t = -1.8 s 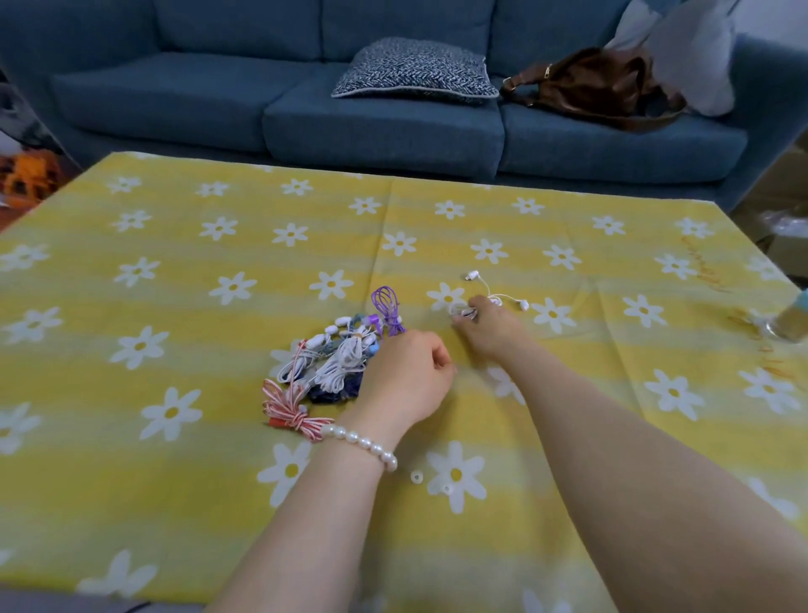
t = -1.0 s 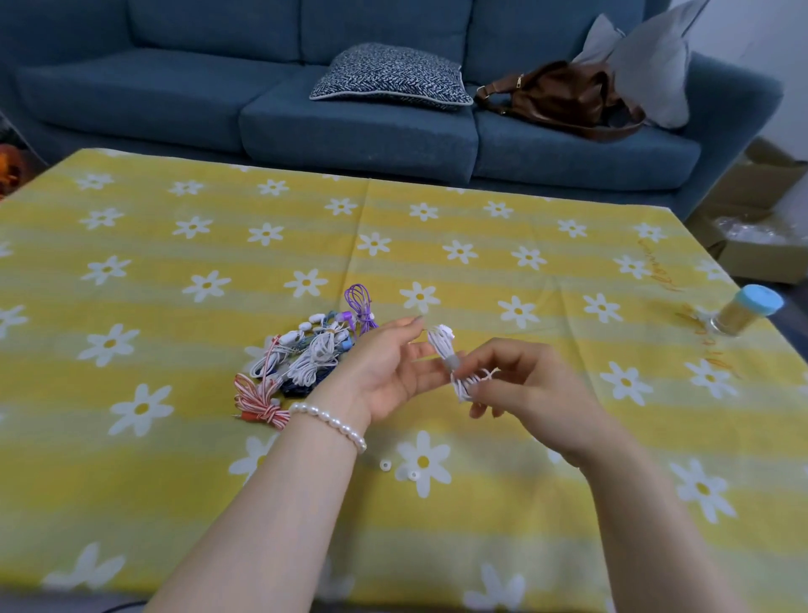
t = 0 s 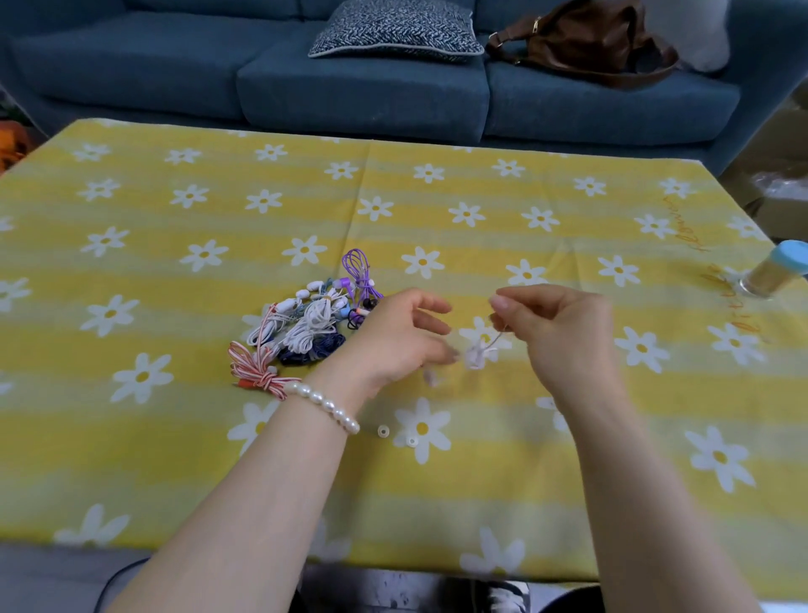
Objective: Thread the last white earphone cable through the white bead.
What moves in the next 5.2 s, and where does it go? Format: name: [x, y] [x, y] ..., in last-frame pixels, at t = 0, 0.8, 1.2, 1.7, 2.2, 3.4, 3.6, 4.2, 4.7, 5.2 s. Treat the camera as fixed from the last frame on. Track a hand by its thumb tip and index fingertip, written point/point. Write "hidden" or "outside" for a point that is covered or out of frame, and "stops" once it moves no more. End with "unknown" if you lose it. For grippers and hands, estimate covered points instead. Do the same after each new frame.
white earphones with bundled cable: [476, 354] [517, 345] [508, 357] [511, 360] [512, 369] [494, 366] [494, 348] [501, 344] [499, 352] [495, 357]
small white bead-like ear tip: [383, 431] hidden hidden hidden hidden [477, 296] [477, 296] [481, 295] stops
left hand: [456, 359]/[454, 317] [391, 431]/[411, 430] [401, 433]/[420, 447] [445, 381]/[453, 387] [467, 366]/[467, 363] [471, 297]/[480, 295] [472, 296]/[481, 294] [473, 300]/[487, 295] [485, 304]/[502, 296] [481, 298]/[483, 292]
right hand: [492, 298]/[495, 296] [511, 290]/[517, 284] [511, 292]/[515, 286] [515, 294]/[520, 289] [508, 303]/[517, 291] [490, 293]/[490, 280] stops

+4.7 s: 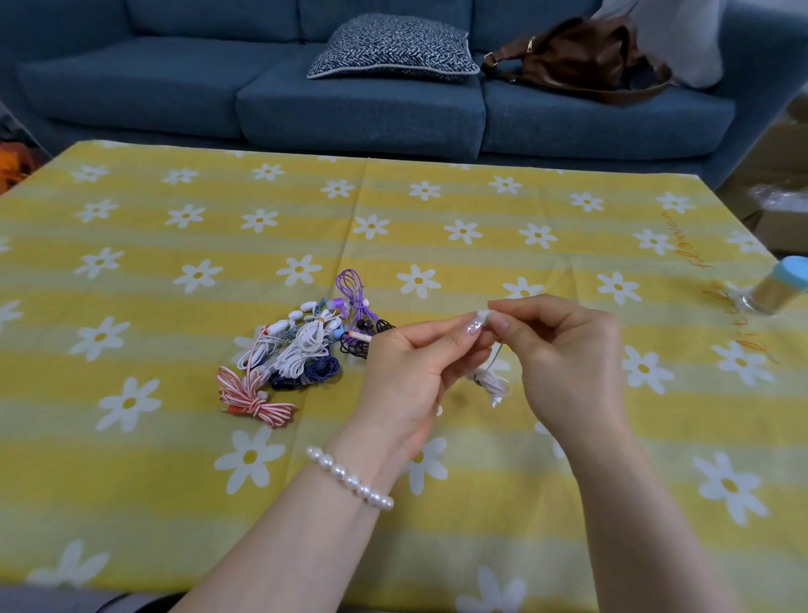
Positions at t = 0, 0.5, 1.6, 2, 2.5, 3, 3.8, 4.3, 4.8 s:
white earphones with bundled cable: [491, 382] [486, 389] [489, 399] [500, 396] [474, 402] [474, 410] [530, 355] [463, 387] [504, 398]
small white bead-like ear tip: [482, 316] [477, 318] [477, 321] [478, 324] [472, 321] [478, 327] [591, 288] [535, 357] [456, 431]
left hand: [478, 329]/[495, 321] [473, 324]/[475, 317] [475, 325]/[487, 329] [475, 328]/[484, 337] [468, 313]/[474, 323] [476, 330]/[483, 329] [472, 362]/[499, 361] [472, 332]/[479, 317] [491, 321]/[500, 348]
right hand: [485, 312]/[485, 308] [481, 319]/[482, 307] [488, 319]/[486, 312] [485, 322]/[482, 317] [484, 324]/[467, 324] [488, 331]/[468, 327] [584, 298]/[584, 288] [548, 347]/[544, 343] [469, 350]/[463, 341]

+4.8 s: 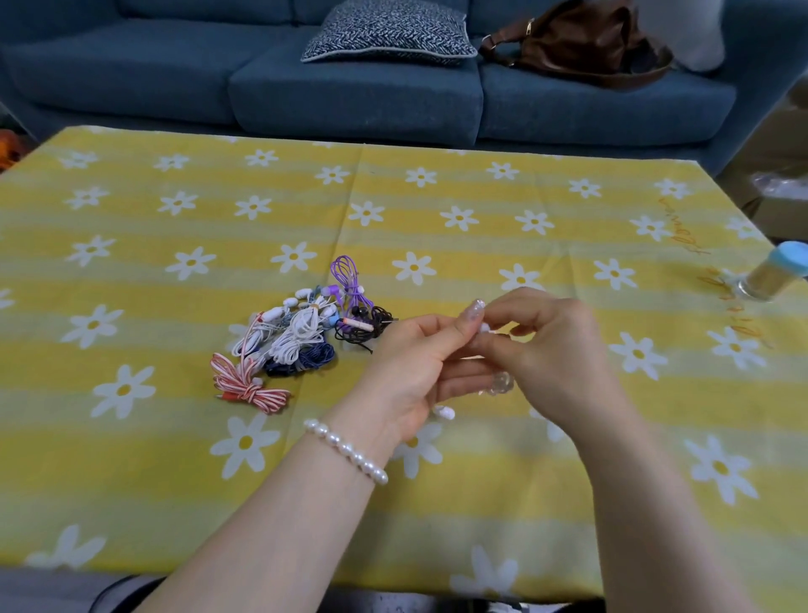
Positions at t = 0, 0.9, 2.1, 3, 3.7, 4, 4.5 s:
white earphones with bundled cable: [497, 382] [504, 354] [470, 358] [474, 359] [467, 358] [454, 362] [480, 377]
small white bead-like ear tip: [449, 415] [488, 412] [479, 408] [477, 426] [464, 426] [484, 404] [474, 422]
small white bead-like ear tip: hidden hidden [459, 303] [467, 302] [476, 300] [468, 292] [460, 304]
left hand: [484, 304]/[494, 332] [456, 359]/[457, 362] [455, 315]/[469, 305] [461, 319]/[476, 306] [468, 318]/[482, 298] [459, 307]/[473, 299] [466, 317]/[472, 317]
right hand: [463, 334]/[457, 325] [506, 305]/[516, 293] [471, 307]/[477, 292] [476, 301]/[479, 296] [473, 304]/[480, 300] [483, 301]/[470, 295] [475, 316]/[458, 316]

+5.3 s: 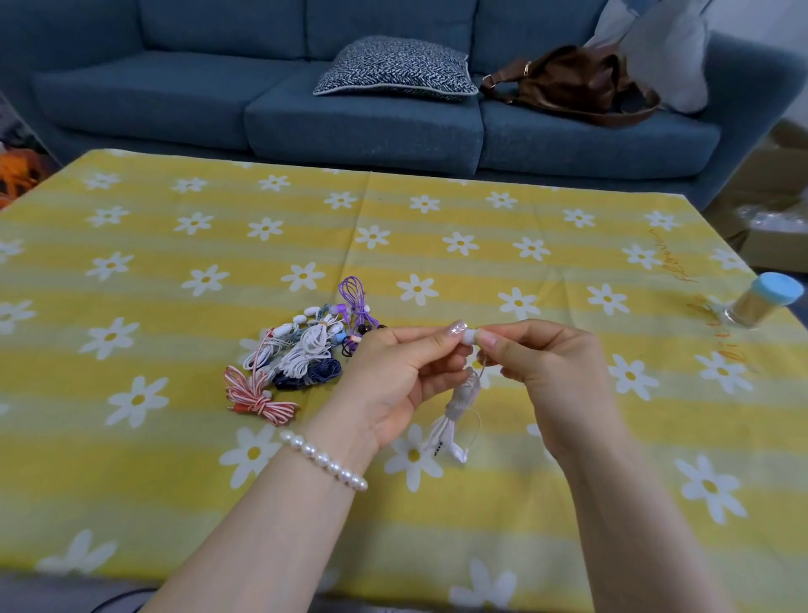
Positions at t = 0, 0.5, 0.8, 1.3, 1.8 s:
white earphones with bundled cable: [460, 402] [442, 407] [451, 390] [402, 352] [330, 367]
small white bead-like ear tip: [462, 459] [476, 455] [469, 454] [432, 405] [351, 393]
small white bead-like ear tip: [466, 336] [459, 338] [444, 343] [391, 281] [351, 310]
left hand: [465, 332]/[474, 339] [456, 341]/[464, 338] [443, 346]/[446, 342] [336, 277]/[352, 285] [325, 368]/[327, 332]
right hand: [472, 334]/[472, 333] [460, 338]/[461, 339] [446, 345]/[447, 348] [399, 290]/[404, 270] [356, 317]/[358, 313]

